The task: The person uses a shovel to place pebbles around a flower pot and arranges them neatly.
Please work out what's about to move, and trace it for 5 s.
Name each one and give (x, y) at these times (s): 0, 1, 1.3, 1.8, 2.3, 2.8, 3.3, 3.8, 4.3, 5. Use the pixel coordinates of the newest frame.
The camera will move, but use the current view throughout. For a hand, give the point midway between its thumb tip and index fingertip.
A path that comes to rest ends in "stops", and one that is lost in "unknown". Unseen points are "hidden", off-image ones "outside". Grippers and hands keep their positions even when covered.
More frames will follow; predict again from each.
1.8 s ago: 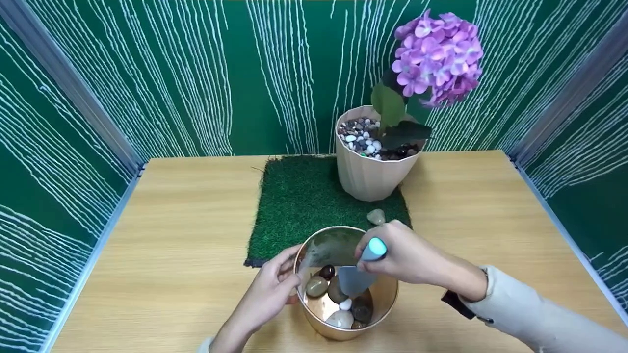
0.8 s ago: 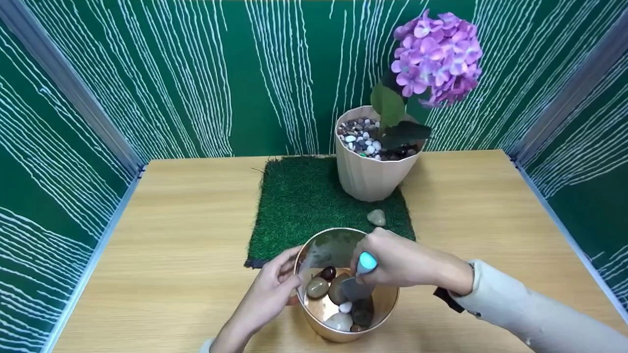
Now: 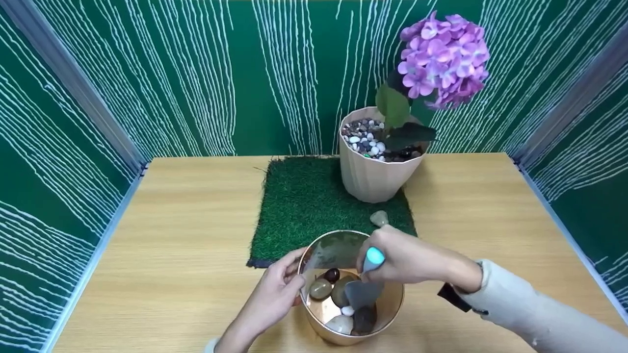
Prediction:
light blue hand shovel: (367, 280) (360, 301) (358, 300) (357, 293) (367, 287) (372, 284) (375, 281) (375, 279) (378, 276) (382, 268)
dark gray veined pebble: (364, 320) (355, 335) (352, 335) (344, 333) (346, 331) (346, 330) (346, 329) (346, 329) (347, 326) (349, 313)
right hand: (374, 274) (367, 300) (366, 293) (368, 279) (379, 270) (387, 263) (390, 263) (391, 259) (394, 254) (404, 243)

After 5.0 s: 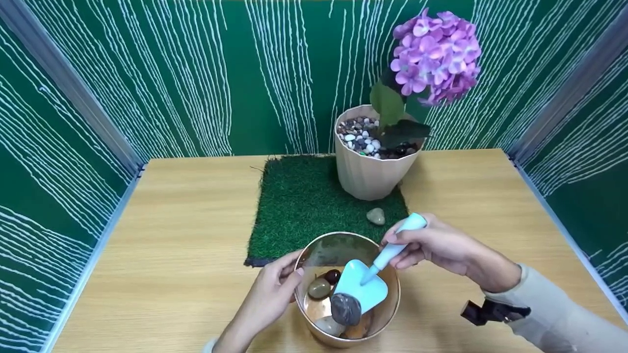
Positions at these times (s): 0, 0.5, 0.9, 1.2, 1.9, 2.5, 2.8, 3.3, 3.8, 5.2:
light blue hand shovel: (378, 264) (390, 249) (402, 236) (413, 224) (429, 207) (412, 207) (403, 208) (396, 206) (392, 209) (400, 206)
dark gray veined pebble: (345, 309) (354, 289) (366, 268) (376, 252) (391, 221) (375, 215) (368, 212) (361, 208) (358, 210) (355, 210)
right hand: (399, 239) (413, 225) (428, 210) (441, 200) (455, 189) (440, 192) (432, 192) (425, 193) (417, 196) (426, 190)

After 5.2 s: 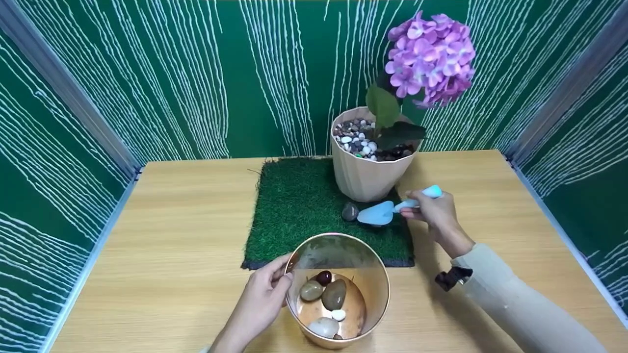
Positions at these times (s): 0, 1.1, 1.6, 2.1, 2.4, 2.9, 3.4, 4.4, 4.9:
light blue hand shovel: (396, 208) (410, 204) (378, 234) (352, 265) (341, 280) (337, 289) (332, 293) (343, 295) (346, 296)
right hand: (422, 192) (443, 184) (404, 215) (367, 253) (353, 269) (344, 284) (339, 285) (349, 290) (353, 290)

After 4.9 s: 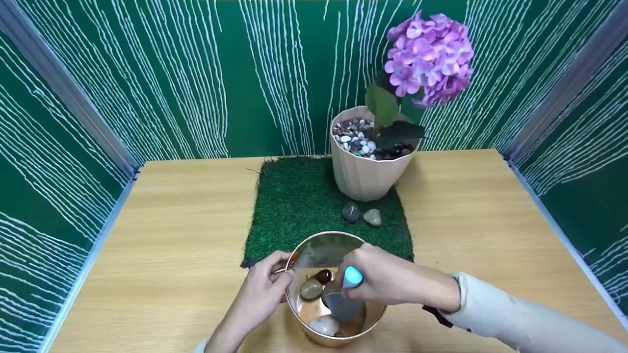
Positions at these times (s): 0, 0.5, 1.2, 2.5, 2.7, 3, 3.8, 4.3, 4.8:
light blue hand shovel: (346, 294) (344, 288) (350, 274) (345, 279) (347, 282) (347, 283) (346, 295) (347, 294) (346, 299)
large brown oval pebble: (332, 291) (333, 293) (334, 296) (343, 307) (343, 311) (344, 312) (348, 328) (349, 328) (338, 333)
small white pebble: hidden (350, 305) (349, 302) (360, 317) (359, 319) stops
right hand: (353, 288) (353, 283) (363, 269) (353, 276) (353, 278) (354, 278) (353, 291) stops

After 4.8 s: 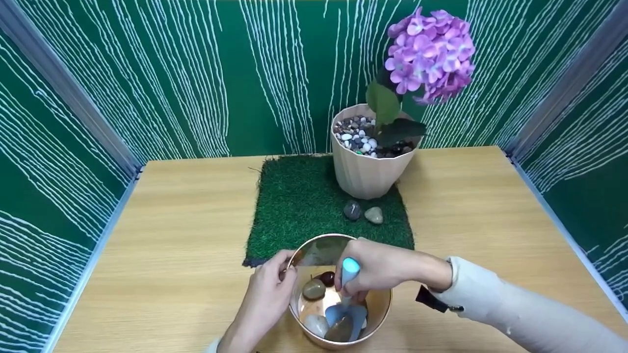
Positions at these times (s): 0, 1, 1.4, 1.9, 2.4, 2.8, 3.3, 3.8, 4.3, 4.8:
light blue hand shovel: (347, 297) (349, 291) (354, 286) (356, 282) (360, 279) (360, 276) (360, 272) (360, 274) (363, 270) (366, 264)
large brown oval pebble: (339, 330) (343, 335) (343, 335) (342, 334) (338, 327) (335, 325) (330, 319) (331, 320) (330, 318) (331, 306)
right hand: (355, 292) (358, 276) (364, 271) (369, 264) (374, 261) (375, 257) (376, 251) (376, 255) (380, 251) (384, 243)

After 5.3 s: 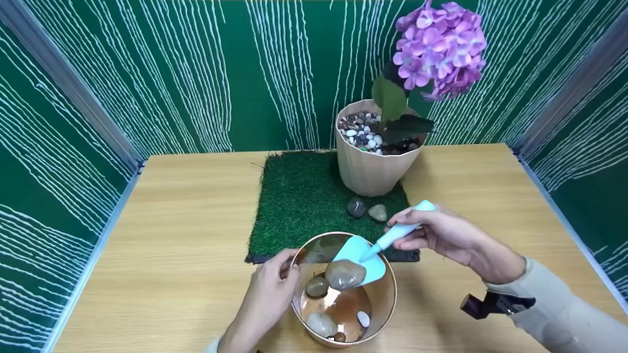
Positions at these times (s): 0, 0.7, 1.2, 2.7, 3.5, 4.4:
light blue hand shovel: (382, 244) (395, 216) (402, 195) (376, 200) stops
large brown oval pebble: (345, 275) (357, 238) (361, 206) (346, 196) stops
right hand: (406, 221) (425, 195) (431, 178) (403, 191) stops

